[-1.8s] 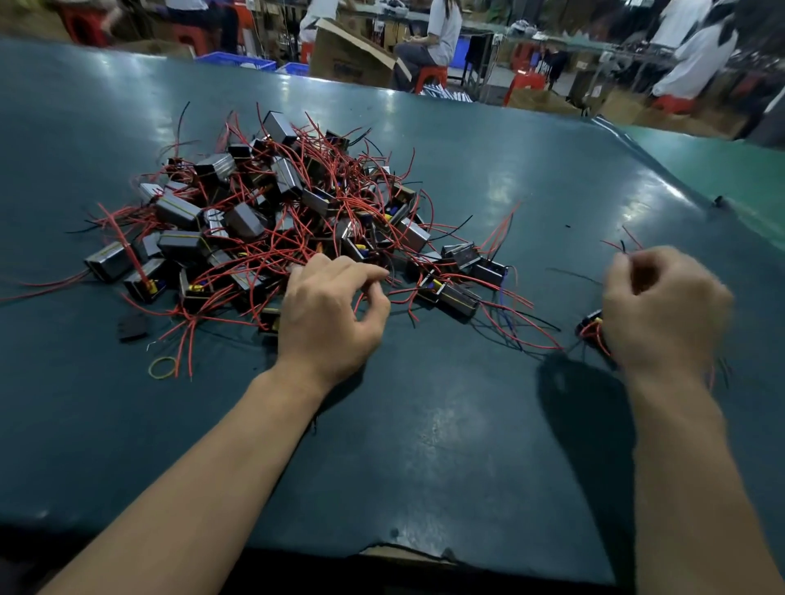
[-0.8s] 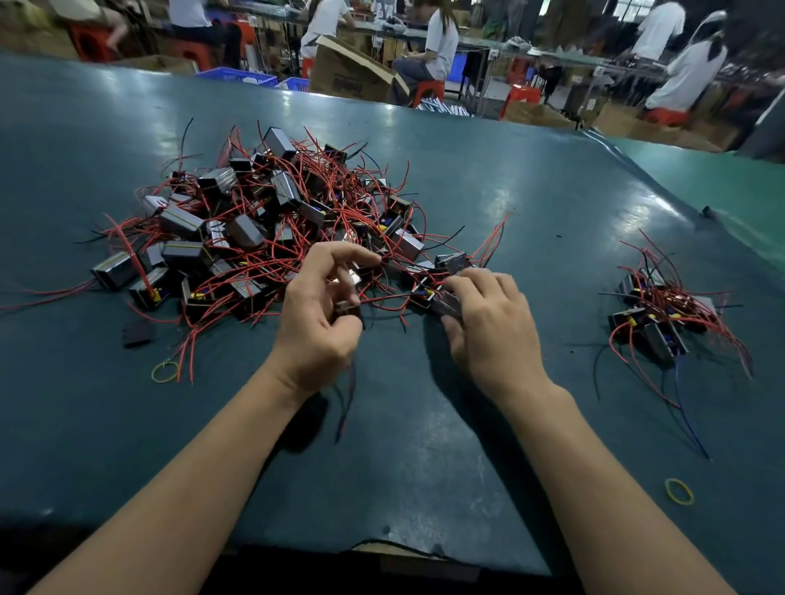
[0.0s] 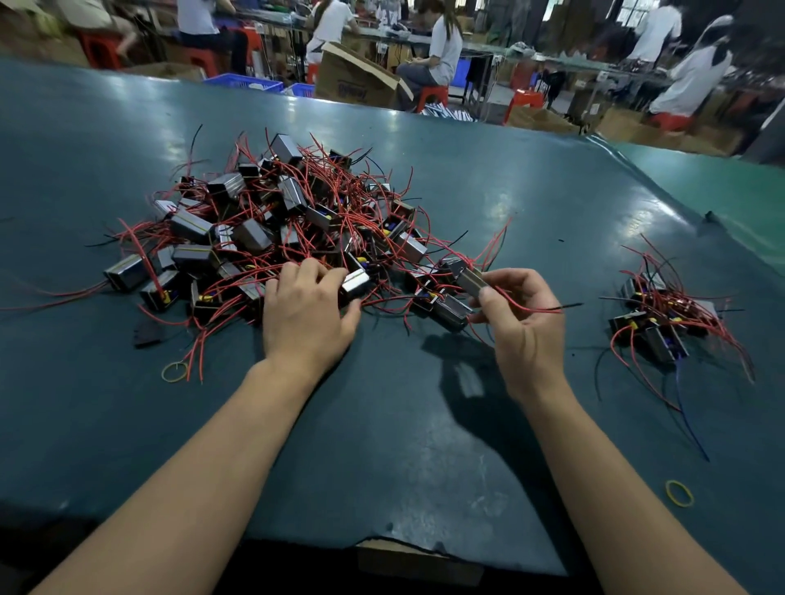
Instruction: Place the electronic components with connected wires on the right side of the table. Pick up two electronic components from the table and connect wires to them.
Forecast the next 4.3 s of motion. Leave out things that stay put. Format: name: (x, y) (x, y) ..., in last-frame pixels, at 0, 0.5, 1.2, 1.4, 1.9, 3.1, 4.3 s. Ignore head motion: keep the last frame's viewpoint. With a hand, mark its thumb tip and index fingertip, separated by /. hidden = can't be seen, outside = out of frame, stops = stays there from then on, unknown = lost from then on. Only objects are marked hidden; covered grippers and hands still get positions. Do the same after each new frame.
black electronic module with red and black wires: (356, 285) (411, 344) (388, 326) (390, 330) (360, 371) (393, 390) (386, 384)
black electronic module with red and black wires: (471, 281) (470, 300) (528, 296) (517, 337) (469, 381) (442, 409) (427, 411)
left hand: (357, 296)/(339, 273) (408, 357)/(413, 328) (366, 297)/(381, 271) (368, 301)/(338, 216) (381, 292)/(389, 294) (429, 312)/(424, 303) (423, 312)/(425, 305)
right hand: (485, 291)/(486, 284) (481, 314)/(494, 302) (563, 262)/(549, 251) (521, 279)/(507, 277) (457, 313)/(454, 310) (428, 318)/(425, 309) (429, 305)/(430, 303)

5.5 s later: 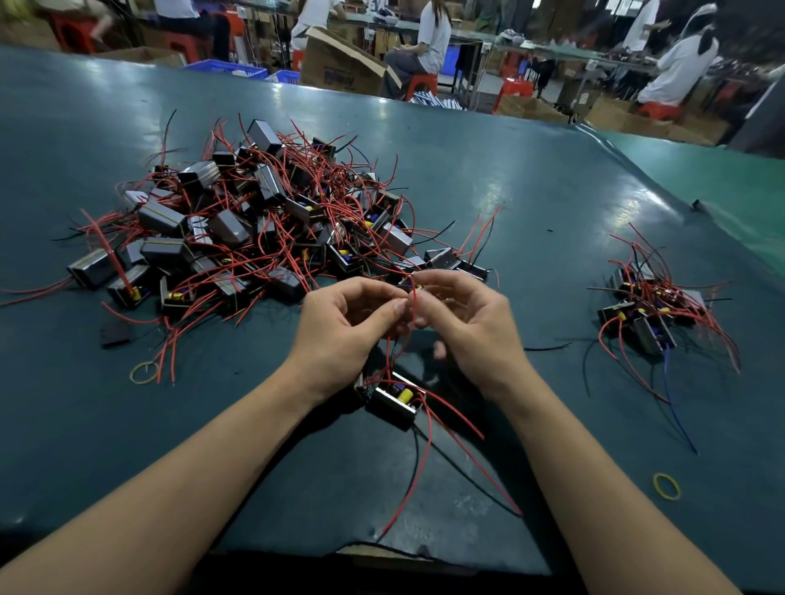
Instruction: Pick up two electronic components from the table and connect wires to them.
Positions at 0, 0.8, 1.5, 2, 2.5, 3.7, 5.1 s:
black electronic module with red and black wires: (395, 401) (390, 399) (390, 402) (391, 399) (380, 392) (378, 404) (376, 408)
left hand: (402, 308)/(404, 298) (404, 314)/(407, 311) (404, 303)/(405, 297) (410, 313)/(413, 309) (401, 303)/(403, 308) (407, 320)/(401, 328) (411, 321)/(411, 323)
right hand: (415, 294)/(412, 288) (451, 281)/(450, 287) (411, 304)/(410, 299) (417, 294)/(415, 295) (424, 304)/(421, 301) (421, 311)/(425, 306) (425, 300)/(424, 331)

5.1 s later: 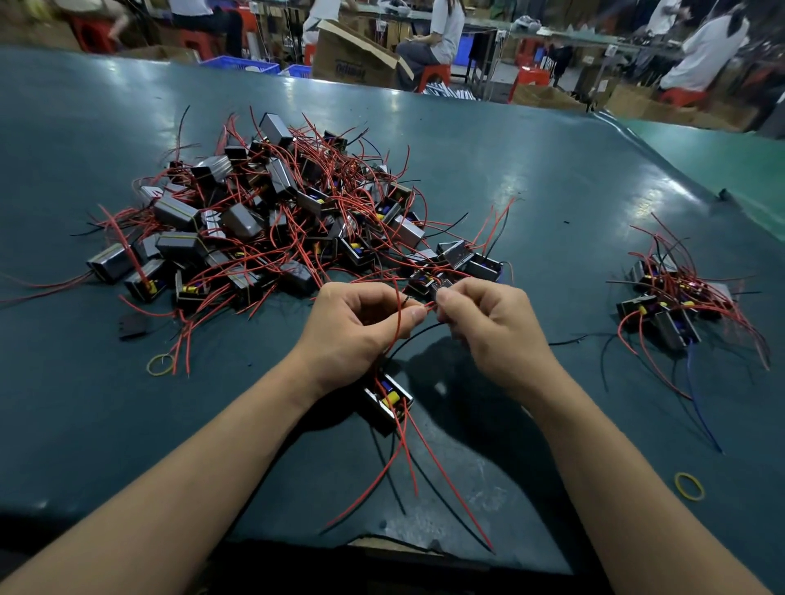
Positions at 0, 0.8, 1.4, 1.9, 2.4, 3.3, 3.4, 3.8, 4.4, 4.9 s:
black electronic module with red and black wires: (388, 400) (386, 392) (389, 401) (384, 399) (390, 412) (378, 418) (378, 414) (376, 411) (375, 411) (366, 422)
left hand: (423, 312)/(424, 314) (412, 300)/(414, 307) (425, 313)/(428, 312) (401, 290)/(417, 285) (419, 307)/(422, 306) (418, 318)/(420, 315) (417, 315)/(418, 311) (423, 310)/(429, 306) (415, 308)/(418, 318) (417, 325)/(422, 334)
right hand: (437, 291)/(437, 322) (440, 306)/(438, 276) (435, 297)/(443, 315) (426, 295)/(423, 297) (447, 309)/(437, 306) (466, 281)/(469, 304) (468, 282)/(470, 305) (435, 308)/(438, 310) (438, 309)/(437, 309) (430, 318)/(428, 320)

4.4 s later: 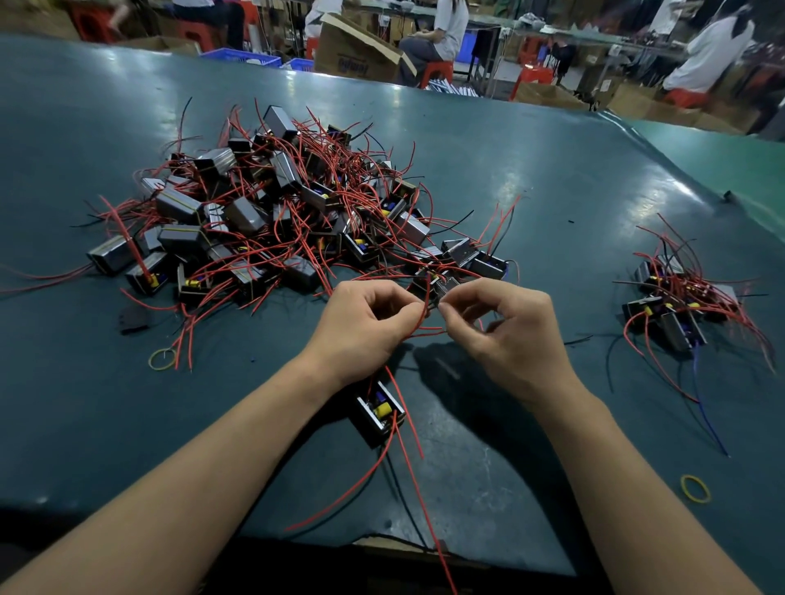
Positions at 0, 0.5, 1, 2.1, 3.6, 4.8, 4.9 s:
black electronic module with red and black wires: hidden hidden hidden (421, 314) (644, 295) stops
black electronic module with red and black wires: (379, 410) (370, 421) (372, 413) (408, 373) (606, 304) stops
black electronic module with red and black wires: hidden hidden hidden hidden hidden (380, 338) (389, 324)
left hand: (421, 307)/(424, 316) (423, 323)/(429, 332) (417, 311)/(425, 315) (386, 264)/(400, 255) (372, 280)/(368, 265) (323, 307)/(327, 272) (349, 309)/(344, 276)
right hand: (445, 308)/(443, 307) (436, 317)/(435, 318) (433, 306)/(435, 315) (478, 278)/(485, 296) (382, 282)/(385, 265) (359, 320)/(371, 295) (360, 334)/(366, 297)

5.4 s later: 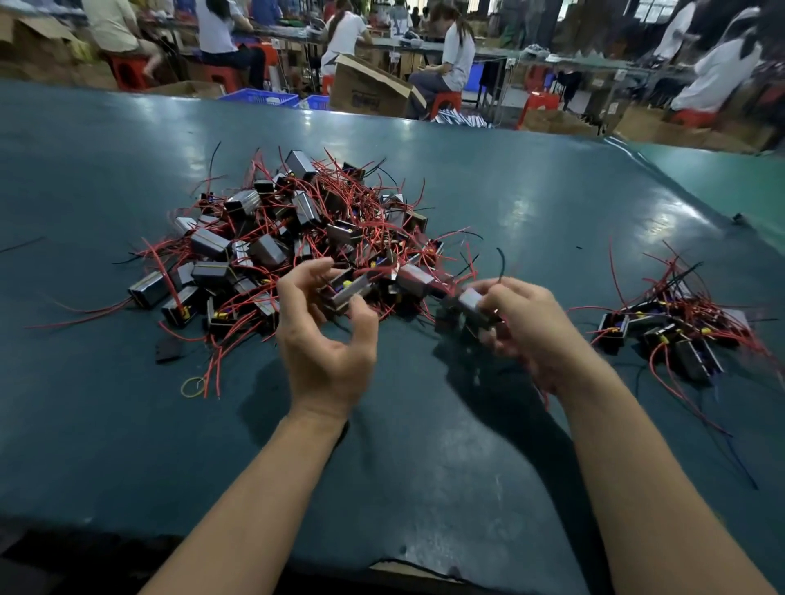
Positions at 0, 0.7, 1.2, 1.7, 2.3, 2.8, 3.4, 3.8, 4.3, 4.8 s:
black electronic module with red and black wires: (348, 290) (413, 322) (419, 357) (415, 373) (414, 378) (409, 361) (423, 369) (410, 397) (405, 398) (386, 393)
black electronic module with red and black wires: (473, 308) (571, 231) (466, 296) (470, 272) (453, 374) (455, 388) (457, 400) (462, 417) (453, 419) (420, 412)
left hand: (355, 293)/(330, 262) (420, 323)/(410, 319) (442, 353)/(431, 349) (411, 315)/(409, 309) (414, 326)/(414, 302) (402, 315)/(404, 302) (403, 316)/(404, 311) (412, 320)/(423, 316) (402, 307)/(410, 307) (415, 313)/(426, 312)
right hand: (483, 302)/(469, 297) (572, 244)/(564, 229) (475, 294)/(467, 279) (475, 271)/(471, 249) (422, 347)/(429, 330) (452, 317)/(452, 313) (454, 305)/(458, 311) (448, 308)/(441, 304) (433, 299)/(430, 293) (433, 299)/(427, 298)

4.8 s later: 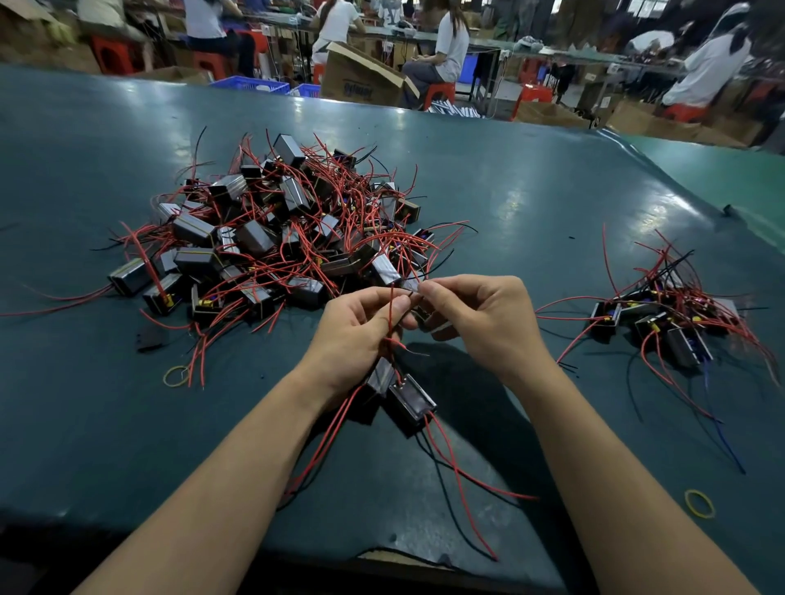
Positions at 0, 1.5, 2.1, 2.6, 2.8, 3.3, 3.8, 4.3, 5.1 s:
left hand: (406, 300)/(417, 299) (405, 314)/(408, 318) (411, 312)/(418, 314) (413, 313)/(419, 317) (409, 307)/(417, 308) (409, 307)/(419, 298) (406, 301)/(416, 308) (409, 302)/(416, 301) (407, 309)/(411, 309)
right hand: (425, 286)/(418, 285) (473, 292)/(474, 295) (427, 314)/(422, 307) (454, 298)/(454, 301) (435, 309)/(435, 312) (420, 304)/(415, 306) (425, 294)/(428, 304) (421, 297)/(421, 295) (430, 304)/(432, 303)

